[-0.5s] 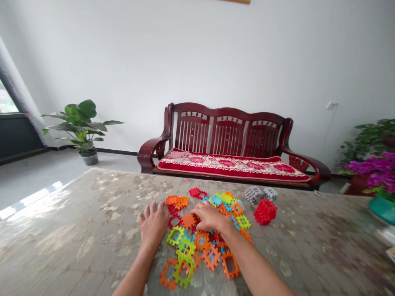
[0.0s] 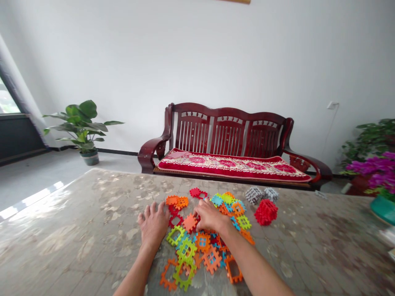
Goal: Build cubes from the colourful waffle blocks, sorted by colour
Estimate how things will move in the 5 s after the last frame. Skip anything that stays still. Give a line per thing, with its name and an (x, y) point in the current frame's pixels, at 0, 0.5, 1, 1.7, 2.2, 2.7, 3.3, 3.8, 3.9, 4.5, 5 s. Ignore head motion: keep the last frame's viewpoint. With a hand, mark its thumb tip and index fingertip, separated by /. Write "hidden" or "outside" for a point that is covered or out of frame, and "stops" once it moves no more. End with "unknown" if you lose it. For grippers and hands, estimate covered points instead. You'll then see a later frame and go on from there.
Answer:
flat red waffle piece: (197, 218) (207, 209) (222, 215) (229, 214) (255, 221) (251, 226) hidden hidden hidden hidden hidden
orange waffle frame piece: (170, 275) (170, 275) (170, 275) (170, 275) (170, 275) (170, 275) (170, 275) (170, 275) (170, 275) (181, 272) (178, 273)
orange waffle arch piece: (234, 269) (234, 269) (234, 269) (234, 269) (234, 269) (234, 269) (234, 269) (234, 269) (234, 269) (234, 269) (225, 266)
green waffle window piece: (186, 251) (186, 251) (186, 251) (186, 251) (186, 251) (186, 251) (186, 251) (186, 251) (189, 244) (193, 227) (193, 227)
left hand: (167, 210)/(164, 203) (167, 210)/(163, 203) (166, 210)/(163, 203) (166, 209)/(164, 203) (166, 209)/(164, 203) (166, 209)/(163, 203) (171, 209)/(165, 203) (180, 266)/(178, 223) (185, 260)/(182, 223) outside/(235, 257) (225, 267)/(230, 258)
right hand: (196, 231)/(195, 219) (211, 209)/(206, 208) (225, 220)/(219, 211) (234, 218)/(230, 213) (257, 225)/(257, 222) (252, 227)/(252, 230) (240, 225)/(236, 227) (237, 226)/(234, 228) (236, 225)/(233, 228) (239, 222)/(234, 224) (240, 221)/(235, 224)

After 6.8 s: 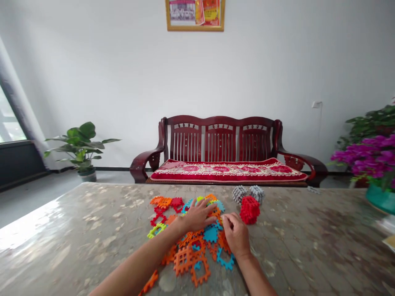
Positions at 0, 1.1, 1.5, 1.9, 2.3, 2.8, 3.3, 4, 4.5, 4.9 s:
solid blue waffle piece: (210, 234) (210, 233) (211, 236) (213, 230) (213, 223) (209, 215) stops
green waffle window piece: (174, 233) (174, 233) (174, 233) (166, 223) (164, 213) (174, 208) (174, 207) (174, 207) (174, 207) hidden
orange waffle grid piece: (183, 261) (183, 261) (183, 261) (183, 261) (183, 261) (183, 261) (183, 261) (186, 249) (188, 242) (183, 213)
left hand: (216, 220)/(218, 206) (159, 235)/(163, 222) (168, 245)/(175, 230) (159, 233)/(164, 228) (158, 222)/(161, 218) (171, 222)/(170, 207) (193, 278)/(191, 238) (185, 246)/(192, 237) (187, 243)/(191, 236) (187, 216)/(187, 210)
right hand: (225, 215)/(221, 221) (211, 241)/(208, 224) (212, 239)/(210, 227) (216, 231)/(212, 226) (215, 224)/(211, 219) (212, 218)/(207, 211) (195, 234)/(195, 224) (197, 228)/(193, 229) (194, 234)/(191, 239) (204, 224)/(198, 226)

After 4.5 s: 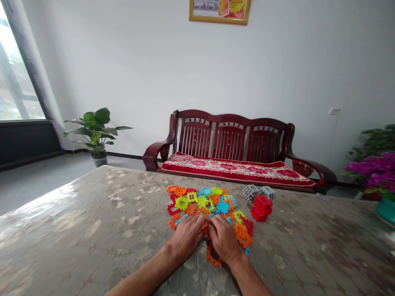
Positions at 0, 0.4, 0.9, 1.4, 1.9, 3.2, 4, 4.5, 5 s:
orange waffle grid piece: (204, 229) (200, 203) (197, 198) (197, 198) (197, 198) (197, 198) (197, 198) hidden hidden
left hand: (203, 230)/(207, 225) (203, 206)/(203, 201) (191, 229)/(197, 210) (175, 240)/(189, 228) (183, 223)/(190, 219) (168, 230)/(178, 229) (178, 210)/(182, 210) (205, 255)/(209, 247) (217, 256)/(218, 252)
right hand: (210, 223)/(207, 227) (220, 215)/(214, 216) (219, 216)/(212, 218) (218, 217)/(211, 219) (217, 218)/(210, 220) (217, 218)/(210, 221) (216, 218)/(209, 221) (220, 214)/(213, 217) (231, 209)/(224, 211)

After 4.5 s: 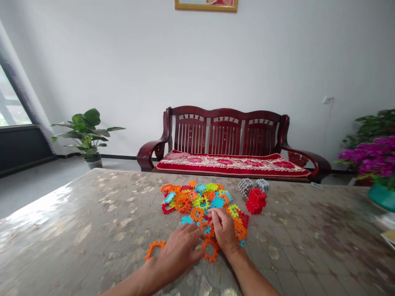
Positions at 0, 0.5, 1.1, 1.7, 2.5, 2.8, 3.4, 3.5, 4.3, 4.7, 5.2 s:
orange waffle frame piece: (156, 250) (156, 250) (156, 250) (156, 250) (160, 252) (162, 246) (170, 234) (174, 219) (182, 216) stops
orange waffle arch piece: (210, 250) (214, 246) (211, 242) (204, 227) (205, 222) stops
left hand: (199, 252)/(204, 244) (212, 252)/(213, 248) (203, 248)/(206, 251) (199, 243)/(204, 244) (154, 258)/(166, 242) (153, 255)/(165, 242) (168, 238)/(175, 223) (174, 224)/(178, 212) (152, 207)/(153, 200) (158, 206)/(162, 202) (160, 206)/(164, 202)
right hand: (214, 211)/(207, 213) (224, 205)/(218, 207) (221, 206)/(215, 210) (219, 207)/(213, 211) (218, 208)/(212, 212) (217, 208)/(211, 212) (217, 208)/(210, 212) (216, 209)/(210, 212) (215, 210)/(208, 212) (228, 205)/(225, 201) (225, 221)/(229, 207)

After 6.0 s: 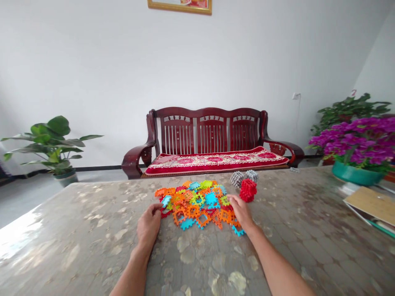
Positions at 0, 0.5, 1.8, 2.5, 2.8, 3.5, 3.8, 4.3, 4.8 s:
red waffle block cube: (248, 190) (248, 190) (248, 190) (248, 190) (248, 190) (248, 190) (247, 190) (247, 189) (257, 188)
right hand: (230, 197)/(227, 197) (233, 196)/(228, 198) (234, 194)/(231, 201) (245, 196)/(239, 201) (231, 201)/(229, 201) (244, 202)/(266, 191) (242, 198)/(262, 187) (244, 197)/(259, 187) (254, 196)/(270, 187)

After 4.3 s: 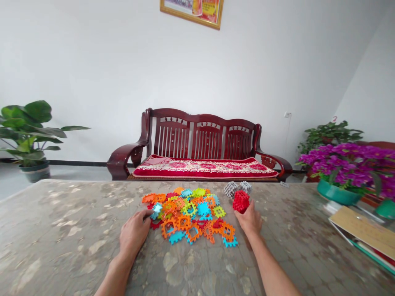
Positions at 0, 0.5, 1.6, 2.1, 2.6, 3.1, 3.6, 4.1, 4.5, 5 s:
red waffle block cube: (241, 201) (251, 201) (259, 201) stops
red waffle frame piece: (156, 224) (156, 224) (156, 224) (156, 224) (158, 219) (159, 212) (201, 223) (205, 222) (233, 197) (262, 194)
left hand: (148, 218)/(153, 213) (147, 217)/(153, 213) (147, 218)/(153, 213) (153, 221)/(157, 210) (153, 226)/(162, 210) (163, 212)/(162, 202) (201, 221)/(195, 219) (205, 225)/(197, 224) (196, 221)/(193, 220) (174, 214)/(174, 213)
right hand: (237, 209)/(252, 199) (247, 209)/(262, 201) (257, 210)/(273, 203) unknown

